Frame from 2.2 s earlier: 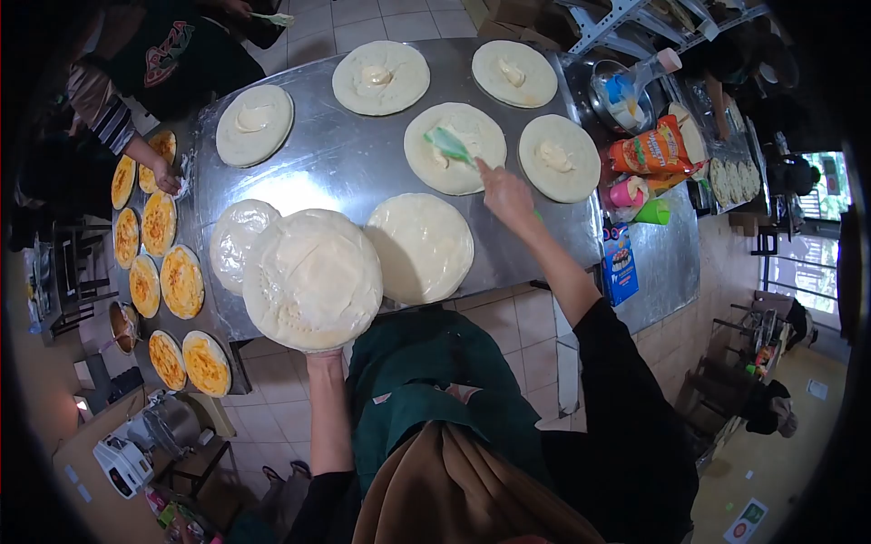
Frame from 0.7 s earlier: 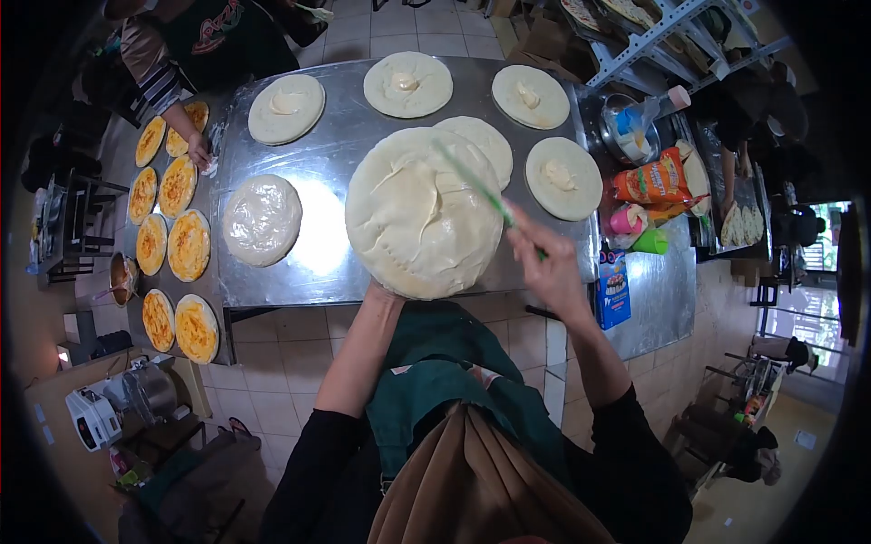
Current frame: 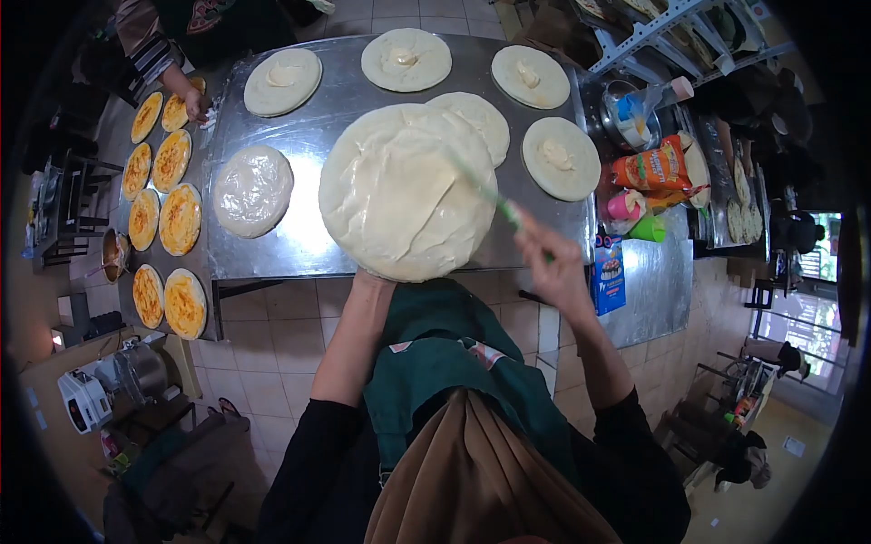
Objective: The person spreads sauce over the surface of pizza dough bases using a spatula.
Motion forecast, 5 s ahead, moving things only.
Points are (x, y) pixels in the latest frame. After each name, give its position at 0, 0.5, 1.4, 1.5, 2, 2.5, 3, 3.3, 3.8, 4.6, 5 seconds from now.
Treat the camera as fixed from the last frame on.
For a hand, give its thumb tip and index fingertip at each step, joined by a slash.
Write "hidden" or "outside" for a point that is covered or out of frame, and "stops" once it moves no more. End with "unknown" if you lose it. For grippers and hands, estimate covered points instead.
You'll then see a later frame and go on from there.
green spatula: (493, 196) (421, 291) (473, 162) (475, 168) (405, 302) (477, 179) (454, 228) (463, 226) (466, 188) (428, 224) (374, 292)
round pizza dough base: hidden hidden (374, 171) (377, 173) (374, 178) (370, 183) (367, 189) (364, 187) (371, 181) (343, 190) (338, 192)
right hand: (513, 249)/(504, 226) (484, 300)/(465, 274) (490, 226)/(482, 194) (492, 233)/(488, 198) (461, 310)/(447, 288) (467, 253)/(461, 219) (469, 291)/(461, 260) (472, 283)/(465, 257) (480, 242)/(477, 210) (453, 281)/(444, 248) (428, 302)/(411, 274)

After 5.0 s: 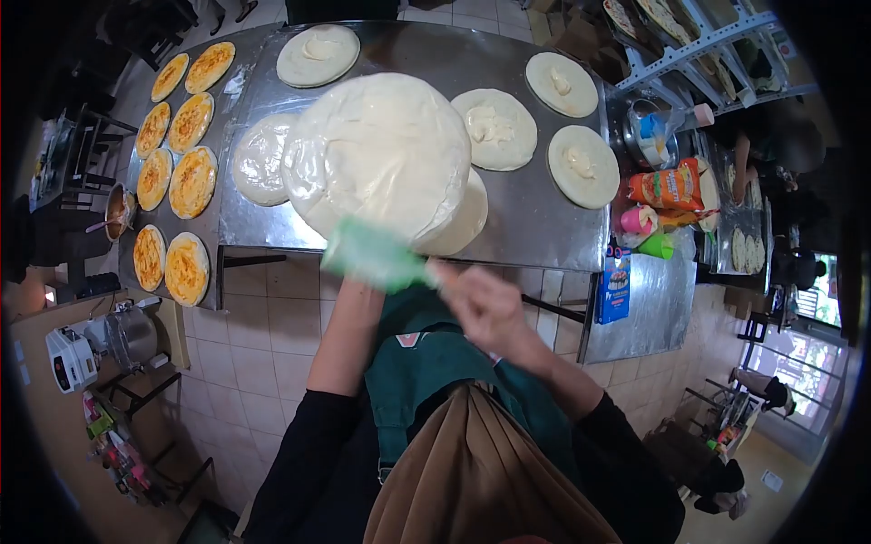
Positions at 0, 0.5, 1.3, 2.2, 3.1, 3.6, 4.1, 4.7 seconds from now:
green spatula: (406, 267) (459, 184) (409, 272) (422, 275) (419, 276) (420, 256) (457, 211) (463, 222)
round pizza dough base: (377, 163) (366, 157) (385, 172) (391, 173) hidden hidden (375, 154) (397, 151)
left hand: (326, 206)/(370, 169) (323, 199)/(371, 159) (332, 226)/(366, 193) (340, 209)/(378, 176) unknown
right hand: (459, 282)/(447, 252) (457, 250)/(450, 221) (465, 292)/(447, 260) (472, 289)/(460, 263) (470, 290)/(454, 266) (467, 284)/(452, 256) (462, 266)/(455, 236) (488, 269)/(482, 239)

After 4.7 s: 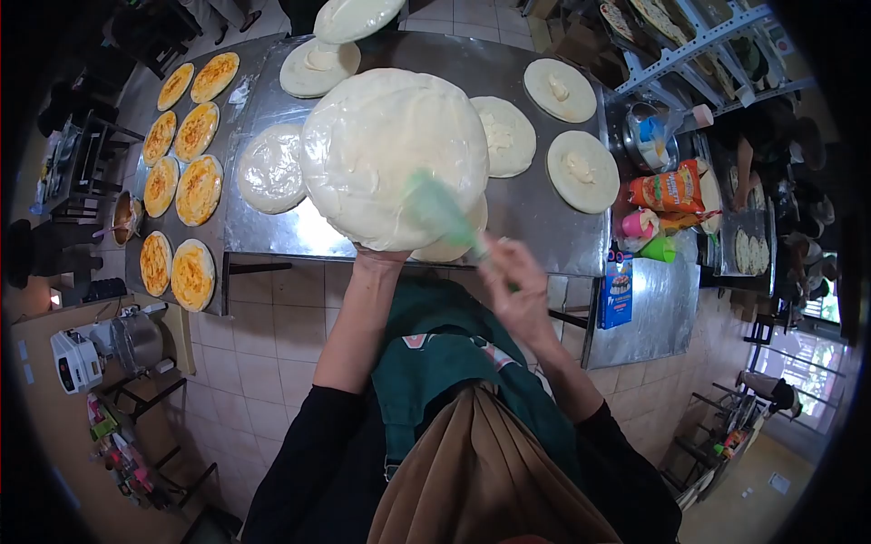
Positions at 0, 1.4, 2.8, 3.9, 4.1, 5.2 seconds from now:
green spatula: (457, 227) (452, 266) (453, 260) (422, 252) (452, 211) (483, 186)
round pizza dough base: (395, 159) (397, 159) (392, 152) (366, 130) (347, 133) (388, 114)
left hand: (349, 204)/(381, 171) (343, 207)/(384, 174) (330, 188)/(373, 147) (346, 172)/(385, 136) (347, 169)/(383, 136) (339, 131)/(358, 130)
right hand: (482, 273)/(476, 244) (484, 286)/(478, 261) (482, 288)/(479, 260) (436, 282)/(431, 257) (442, 267)/(440, 235) (461, 221)/(460, 209)

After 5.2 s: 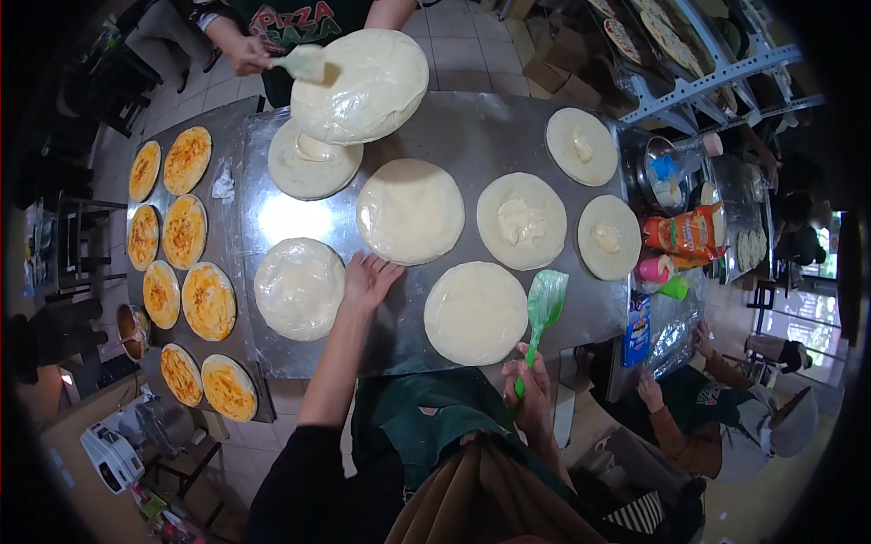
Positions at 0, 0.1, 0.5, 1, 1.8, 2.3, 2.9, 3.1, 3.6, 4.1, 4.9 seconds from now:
green spatula: (540, 321) (539, 311) (562, 277) (561, 253) (562, 261) (596, 280) (643, 252) (626, 325) (645, 287) (637, 336) (668, 244)
round pizza dough base: (521, 220) (521, 220) (521, 220) (521, 220) (528, 234) (561, 246) hidden hidden hidden hidden hidden
left hand: (363, 244)/(381, 235) (341, 266)/(356, 259) (396, 222)/(416, 224) (486, 224)/(491, 230) (523, 222)/(541, 216) (555, 251)/(563, 228) unknown
right hand: (525, 363)/(520, 345) (523, 355)/(518, 337) (544, 316)/(543, 304) (557, 293)/(568, 273) (580, 301)/(578, 282) (623, 300)/(620, 277) (652, 291)/(648, 271) (651, 329)/(648, 310) (657, 321)/(656, 303) (658, 336)/(655, 323) (673, 282)/(661, 272)

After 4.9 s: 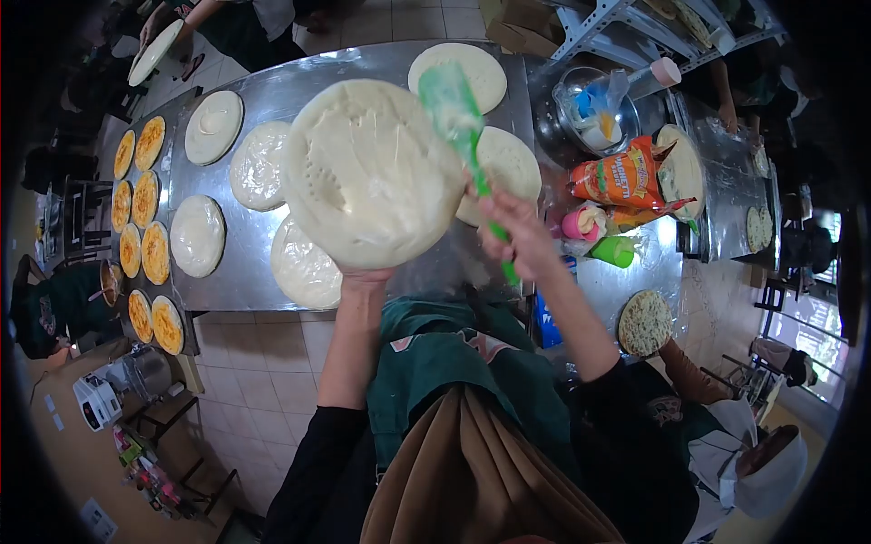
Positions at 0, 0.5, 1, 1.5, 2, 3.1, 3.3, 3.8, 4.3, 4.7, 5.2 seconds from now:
green spatula: (467, 147) (436, 246) (449, 239) (481, 150) (404, 289) (511, 223) (519, 212) (478, 198) (417, 266) (417, 291) (492, 221)
round pizza dough base: hidden (387, 172) hidden hidden hidden (370, 214) (392, 206) (424, 211) hidden hidden hidden
right hand: (485, 204)/(469, 191) (488, 280)/(480, 249) (482, 286)/(471, 259) (494, 224)/(486, 191) (454, 310)/(439, 283) (528, 246)/(506, 239) (535, 248)/(513, 233) (493, 257)/(482, 225) (477, 284)/(460, 259) (478, 305)/(462, 279) (512, 273)/(500, 248)

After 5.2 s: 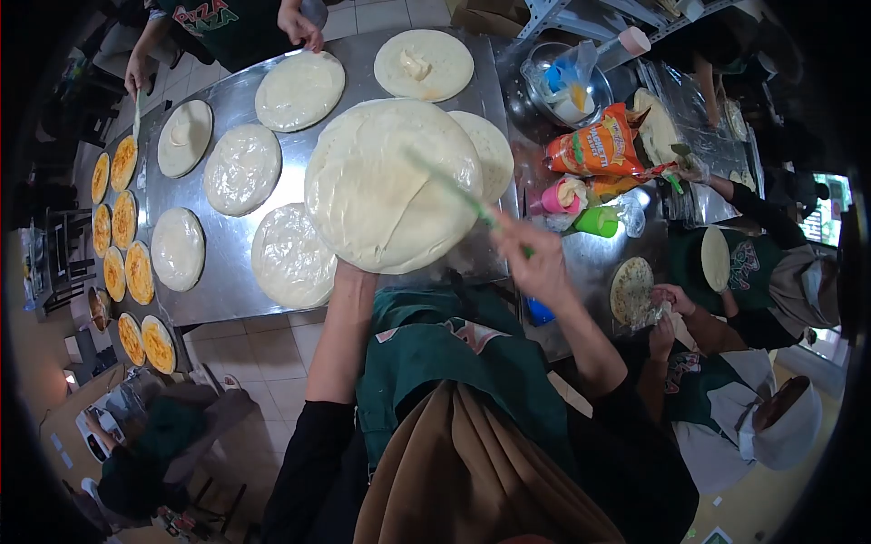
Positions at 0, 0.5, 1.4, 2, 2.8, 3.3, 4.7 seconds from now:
green spatula: (465, 197) (409, 285) (500, 148) (516, 156) (543, 204) (525, 156) (391, 283)
round pizza dough base: hidden hidden (382, 160) hidden hidden hidden (350, 150)
right hand: (492, 249)/(476, 224) (474, 288)/(454, 270) (497, 219)/(488, 189) (512, 223)/(504, 193) (544, 256)/(547, 226) (516, 228)/(510, 195) (450, 286)/(437, 255)

